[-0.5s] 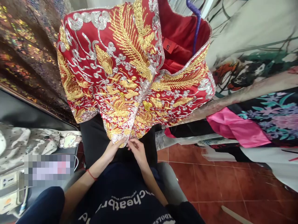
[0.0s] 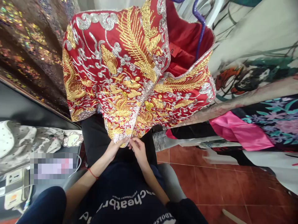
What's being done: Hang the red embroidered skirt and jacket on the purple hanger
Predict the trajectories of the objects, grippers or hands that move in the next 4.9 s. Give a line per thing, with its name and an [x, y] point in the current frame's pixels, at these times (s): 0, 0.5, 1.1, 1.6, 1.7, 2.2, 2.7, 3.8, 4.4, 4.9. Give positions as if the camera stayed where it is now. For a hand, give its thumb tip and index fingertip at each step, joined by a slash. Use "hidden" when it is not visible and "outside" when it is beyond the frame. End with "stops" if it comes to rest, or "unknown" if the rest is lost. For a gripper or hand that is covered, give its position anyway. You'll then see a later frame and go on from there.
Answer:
red embroidered jacket: [143, 84] [142, 82] [142, 83] [142, 82] [142, 82] [144, 85] [142, 85] [140, 84] [150, 88] [144, 79]
left hand: [127, 138]/[126, 135] [129, 140]/[128, 137] [128, 140]/[127, 138] [128, 141]/[126, 138] [127, 140]/[125, 137] [129, 145]/[126, 138] [126, 144]/[120, 149] [132, 124]/[133, 126] [102, 53]/[76, 21] outside/[76, 3]
right hand: [129, 139]/[129, 144] [130, 137]/[131, 144] [129, 137]/[129, 143] [128, 138]/[128, 145] [128, 137]/[127, 143] [137, 127]/[136, 133] [133, 121]/[130, 127] [159, 78]/[143, 86] [201, 87]/[199, 84] [215, 62]/[206, 64]

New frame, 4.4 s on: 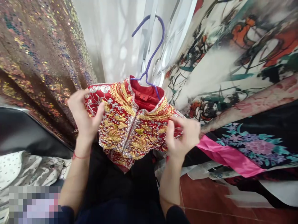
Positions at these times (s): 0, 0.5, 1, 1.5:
red embroidered jacket: [133, 123] [130, 117] [130, 118] [129, 121]
left hand: [104, 104]/[92, 93] [92, 82]/[94, 83] [117, 95]/[98, 96] [119, 96]/[101, 102]
right hand: [168, 121]/[168, 119] [173, 105]/[172, 105] [167, 103]/[173, 107] [164, 106]/[167, 111]

